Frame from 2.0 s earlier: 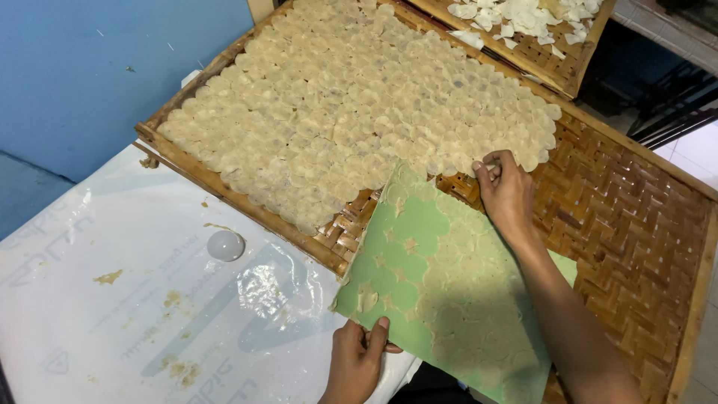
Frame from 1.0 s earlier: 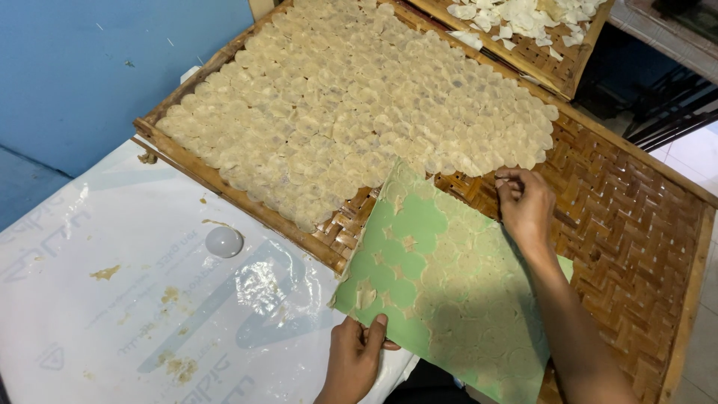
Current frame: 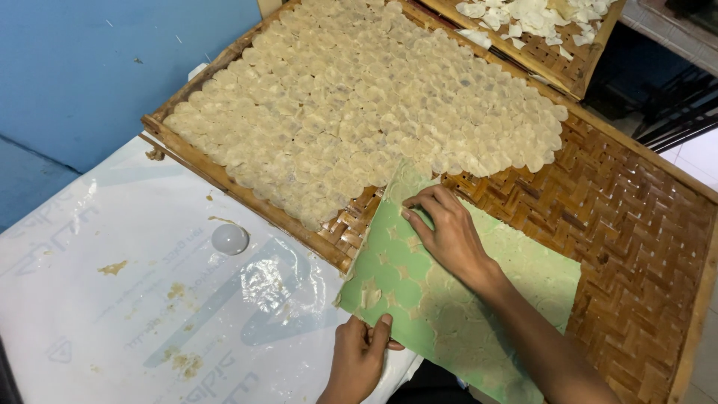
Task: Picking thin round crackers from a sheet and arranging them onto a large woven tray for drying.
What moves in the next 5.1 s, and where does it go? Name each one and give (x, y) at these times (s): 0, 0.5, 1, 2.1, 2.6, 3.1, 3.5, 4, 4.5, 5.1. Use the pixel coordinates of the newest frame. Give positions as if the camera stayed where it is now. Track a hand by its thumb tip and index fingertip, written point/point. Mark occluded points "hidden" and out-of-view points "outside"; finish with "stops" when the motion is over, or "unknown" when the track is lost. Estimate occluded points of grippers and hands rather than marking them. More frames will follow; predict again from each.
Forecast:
thin round cracker: hidden hidden (406, 202) (431, 195) (460, 182) (461, 178) (461, 180) (461, 180) (461, 180) hidden
right hand: (407, 214)/(409, 205) (416, 234)/(409, 225) (407, 208)/(401, 188) (442, 199)/(439, 189) (468, 180)/(469, 173) (474, 183)/(475, 172) (456, 208)/(456, 200) (460, 205)/(462, 201) (450, 211)/(452, 206) (461, 192)/(460, 190)

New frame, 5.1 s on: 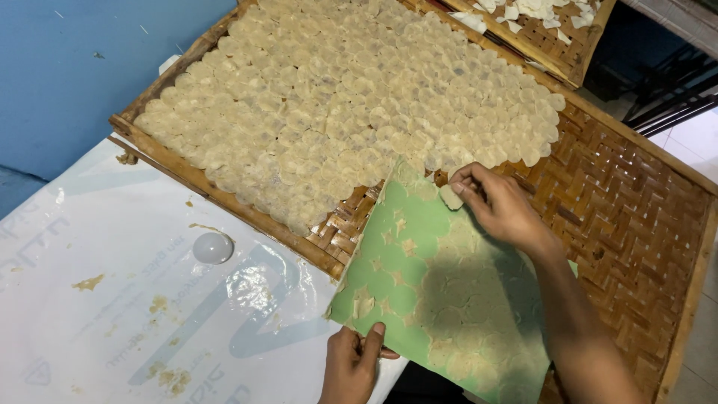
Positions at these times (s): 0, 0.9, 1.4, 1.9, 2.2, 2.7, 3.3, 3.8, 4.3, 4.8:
green plastic sheet: (445, 286) (447, 286) (447, 287) (450, 286) (449, 285) (435, 301) (423, 314) stops
thin round cracker: (451, 198) (446, 177) (447, 176) hidden hidden hidden hidden hidden hidden hidden
thin round cracker: hidden hidden hidden (433, 185) (427, 191) (436, 213) (436, 172) (431, 173) hidden hidden
left hand: (380, 329)/(384, 331) (382, 329)/(385, 333) (384, 329)/(387, 332) (384, 330)/(383, 342) (384, 330)/(385, 341) (368, 353)/(369, 336) (353, 374)/(352, 352) stops
right hand: (458, 190)/(457, 187) (454, 166)/(454, 153) (444, 202)/(445, 186) (435, 196)/(438, 192) (436, 196)/(440, 190) (443, 210)/(441, 207) (438, 168)/(439, 160) (440, 166)/(439, 157) (415, 187)/(413, 175) (384, 208)/(381, 200)

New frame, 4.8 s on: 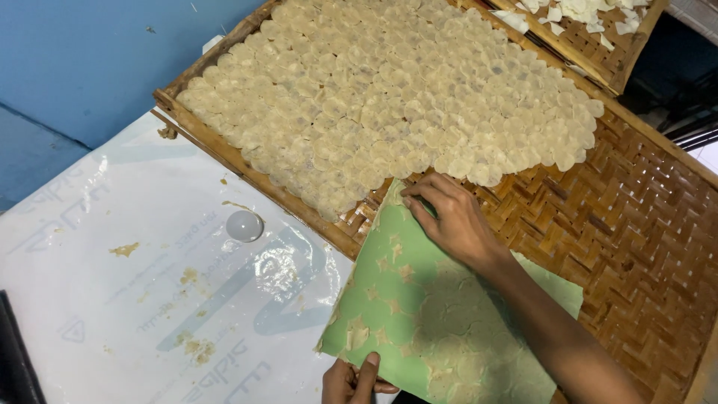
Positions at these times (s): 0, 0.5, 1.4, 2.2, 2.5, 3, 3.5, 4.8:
green plastic sheet: (443, 307) (443, 308) (442, 307) (441, 307) (438, 306) (457, 299) (481, 257) (496, 249)
thin round cracker: (397, 194) (399, 196) (429, 186) (429, 175) (430, 176) hidden hidden hidden
left hand: (371, 361)/(371, 342) (371, 361)/(370, 341) (371, 362)/(371, 341) (370, 359)/(369, 339) (365, 356)/(369, 340) (388, 343)/(390, 325) (408, 256)/(412, 287) (427, 220)/(431, 228)
right hand: (410, 201)/(408, 193) (406, 203)/(408, 200) (436, 184)/(437, 180) (436, 171)/(436, 151) (455, 173)/(452, 159) (536, 206)/(534, 187) (517, 241)/(507, 220) (576, 179)/(577, 171)

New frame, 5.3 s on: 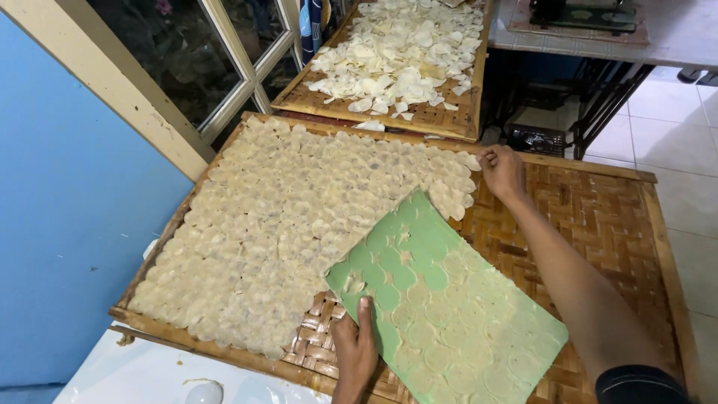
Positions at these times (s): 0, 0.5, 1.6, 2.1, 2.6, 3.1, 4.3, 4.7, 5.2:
thin round cracker: hidden hidden (427, 304) (428, 302) (443, 298) (428, 290) (474, 174) stops
right hand: (483, 160)/(483, 158) (483, 157)/(484, 150) (432, 298)/(431, 297) (444, 296)/(437, 292) (447, 305)/(444, 301) (435, 299)/(424, 286) (480, 175)/(480, 169) (481, 166)/(482, 163) (465, 255)/(458, 248)

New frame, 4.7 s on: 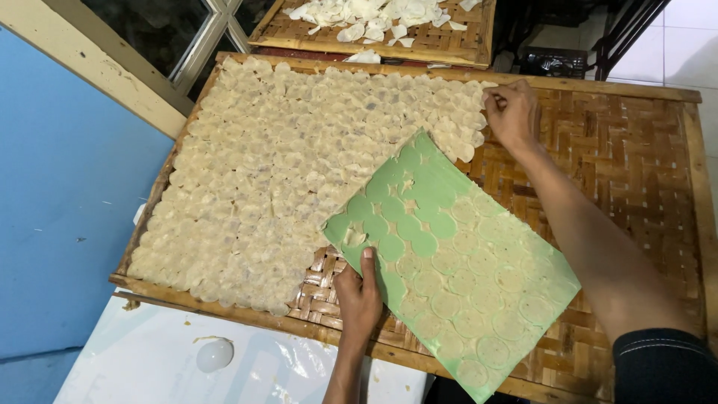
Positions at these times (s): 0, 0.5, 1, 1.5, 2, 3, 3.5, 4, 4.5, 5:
thin round cracker: hidden (459, 211) (460, 215) (461, 214) (467, 213) (478, 149) (484, 118) stops
right hand: (488, 96)/(489, 93) (468, 199)/(461, 191) (472, 211)/(467, 207) (466, 209)/(464, 207) (470, 219)/(469, 210) (488, 149)/(485, 143) (495, 114)/(492, 108) (485, 188)/(482, 175) (505, 234)/(501, 220) (503, 235)/(503, 226)

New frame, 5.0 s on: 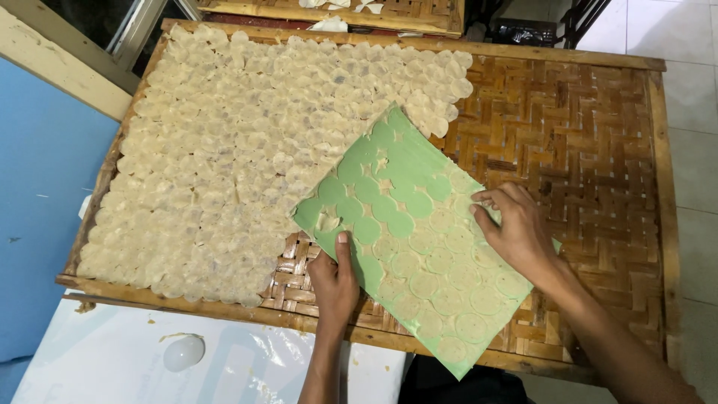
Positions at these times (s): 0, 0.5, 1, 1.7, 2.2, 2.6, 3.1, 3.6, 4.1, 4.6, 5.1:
thin round cracker: (467, 206) (469, 203) (472, 196) (470, 66) (472, 65) (479, 62) stops
thin round cracker: hidden hidden hidden hidden hidden (439, 217) (442, 219) (444, 222) (444, 221) (442, 222) (458, 188)
right hand: (477, 210)/(477, 201) (471, 210)/(477, 195) (480, 193)/(478, 186) (480, 61)/(481, 57) (488, 64)/(489, 50) (456, 206)/(451, 198) (458, 218)/(447, 215) (449, 222)/(448, 218) (449, 221)/(452, 220) (450, 232)/(445, 222) (467, 184)/(461, 180)

